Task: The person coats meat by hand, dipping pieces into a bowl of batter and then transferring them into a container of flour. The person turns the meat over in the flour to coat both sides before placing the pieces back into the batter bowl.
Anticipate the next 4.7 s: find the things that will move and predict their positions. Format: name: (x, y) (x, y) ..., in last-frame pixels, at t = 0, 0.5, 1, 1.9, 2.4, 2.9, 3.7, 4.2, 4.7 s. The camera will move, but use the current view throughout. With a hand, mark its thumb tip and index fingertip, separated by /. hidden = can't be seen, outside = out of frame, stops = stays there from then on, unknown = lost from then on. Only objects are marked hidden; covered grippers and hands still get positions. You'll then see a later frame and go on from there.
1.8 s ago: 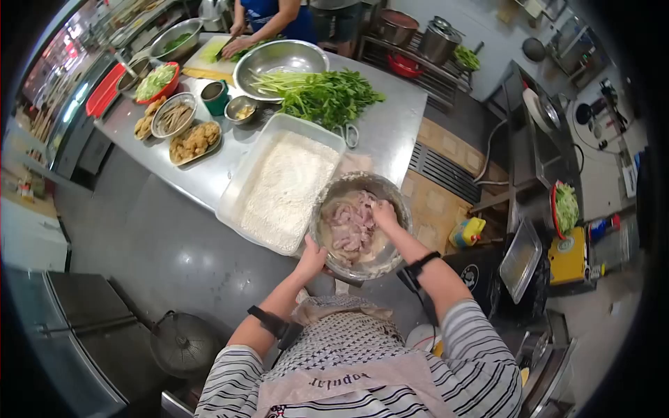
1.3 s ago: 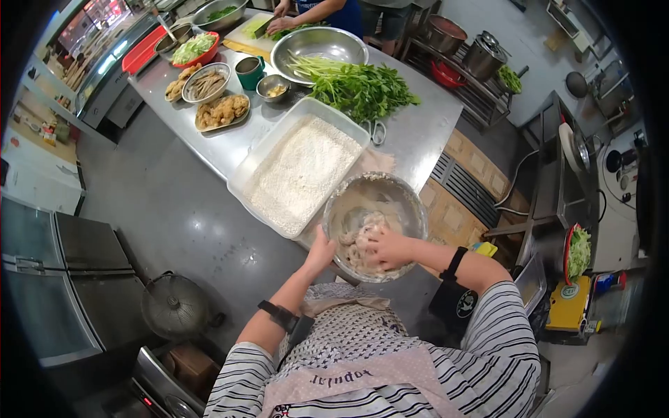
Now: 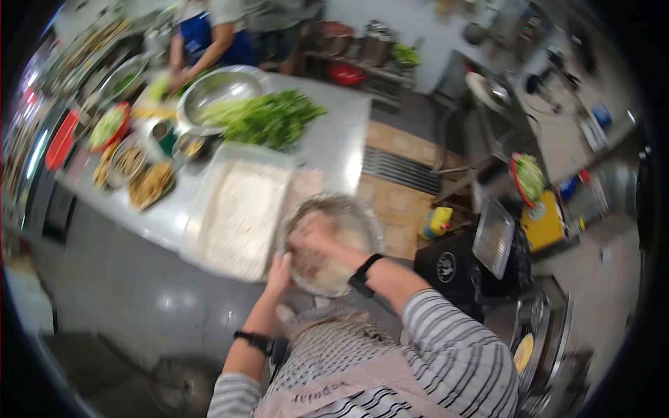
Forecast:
left hand: (288, 254)/(288, 253) (283, 255)/(283, 255) (282, 253)/(280, 248) (284, 254)/(278, 246) (284, 250)/(276, 243) (282, 252)/(275, 245) (264, 289)/(266, 283) (171, 231)/(172, 227) (202, 197)/(199, 192)
right hand: (300, 237)/(304, 236) (326, 283)/(308, 279) (341, 261)/(323, 249) (323, 230)/(326, 218) (339, 273)/(319, 261) (318, 240)/(316, 227) (313, 251)/(303, 245) (318, 232)/(315, 228) (302, 245)/(300, 236)

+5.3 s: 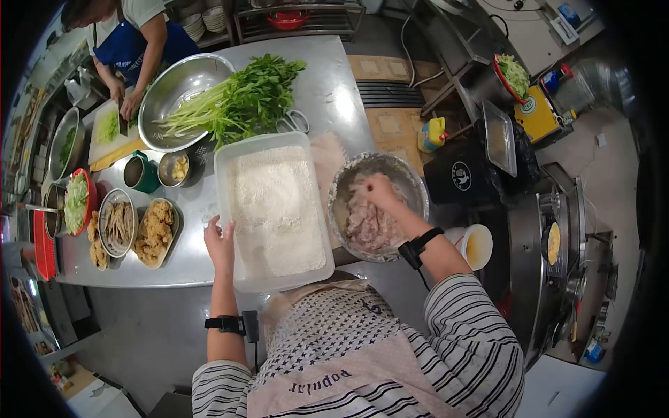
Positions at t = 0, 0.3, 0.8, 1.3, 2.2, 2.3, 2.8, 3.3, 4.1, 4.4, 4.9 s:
raw meat piece: (361, 192) (377, 179) (382, 191) (278, 204) (266, 203) (261, 196) (258, 175) stops
raw meat piece: hidden hidden hidden hidden hidden hidden hidden (365, 195) (361, 191) (320, 199) (278, 192)
right hand: (362, 193)/(366, 189) (382, 177)/(380, 173) (383, 192)/(382, 188) (271, 200)/(272, 199) (268, 203)/(267, 202) (261, 190)/(260, 188) (363, 196)/(360, 187) (367, 202)/(363, 198) (358, 191)/(362, 188) (311, 204)/(313, 202) (279, 185)/(281, 181)

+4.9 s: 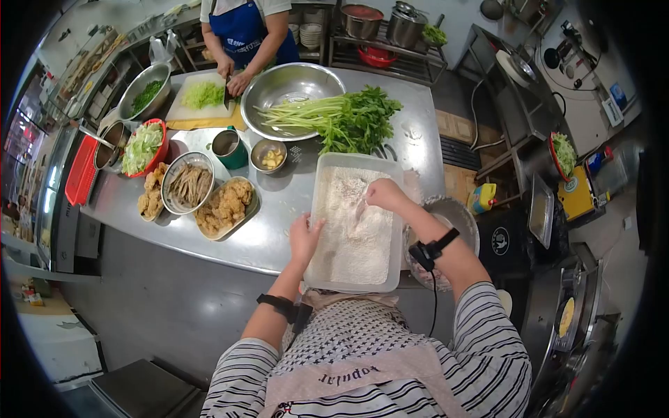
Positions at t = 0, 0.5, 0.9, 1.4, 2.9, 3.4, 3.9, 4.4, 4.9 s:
raw meat piece: (361, 208) (361, 212) (359, 191) (359, 191) (359, 191) (359, 191) (359, 191) (359, 191) hidden
raw meat piece: hidden hidden hidden (428, 226) (416, 242) (438, 222) (342, 232) (357, 228) (376, 192)
right hand: (371, 201)/(372, 198) (368, 218)/(367, 218) (418, 191)/(416, 189) (432, 228)/(429, 228) (414, 237)/(414, 235) (445, 221)/(444, 218) (348, 235)/(344, 230) (370, 218)/(369, 221) (395, 173)/(392, 171)

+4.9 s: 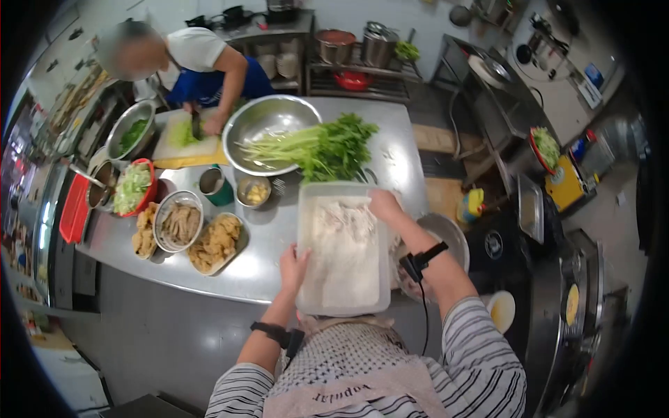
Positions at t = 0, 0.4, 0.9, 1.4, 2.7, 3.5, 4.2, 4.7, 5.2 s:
raw meat piece: hidden hidden (414, 244) (412, 243) (337, 252) (344, 216) stops
raw meat piece: hidden hidden hidden hidden hidden hidden (412, 248) (418, 241) (437, 227)
right hand: (375, 196)/(372, 194) (418, 255)/(415, 249) (416, 247)/(416, 245) (416, 239)/(415, 239) (336, 249)/(336, 248) (417, 268)/(421, 259) (417, 243)/(412, 242) (419, 242)/(417, 241) (441, 223)/(441, 218)

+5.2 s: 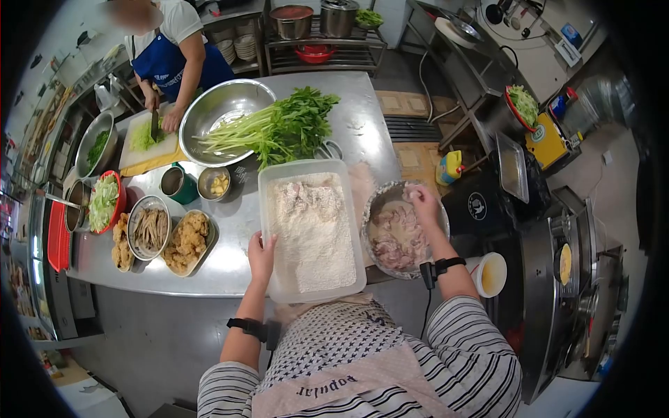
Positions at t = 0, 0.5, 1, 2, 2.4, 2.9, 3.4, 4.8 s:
raw meat piece: (409, 196) (389, 212) (398, 220) (308, 235) (323, 250) (320, 202) stops
right hand: (414, 192)/(414, 187) (394, 207)/(394, 208) (398, 228)/(399, 224) (306, 223)/(311, 223) (325, 265)/(327, 264) (352, 174)/(349, 172) (390, 230)/(389, 225) (409, 224)/(410, 227)

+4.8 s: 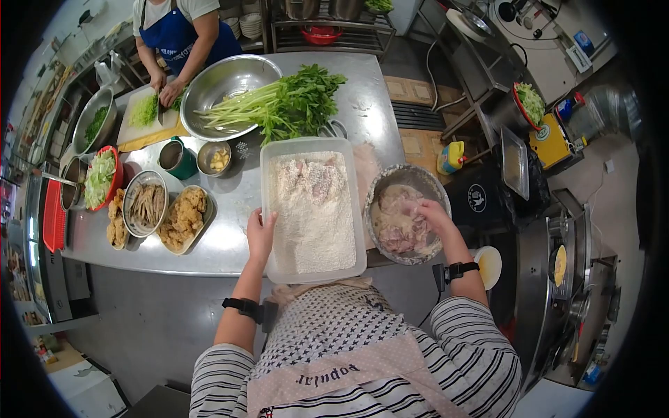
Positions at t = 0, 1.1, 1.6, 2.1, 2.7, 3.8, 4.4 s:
raw meat piece: (416, 211) (386, 196) (309, 229) (304, 227) (309, 250) (308, 179) (308, 179)
right hand: (412, 209)/(413, 213) (385, 203)/(385, 195) (323, 220)/(325, 216) (305, 241)/(306, 234) (306, 253)/(309, 250) (381, 217)/(386, 208) (399, 197)/(396, 196)

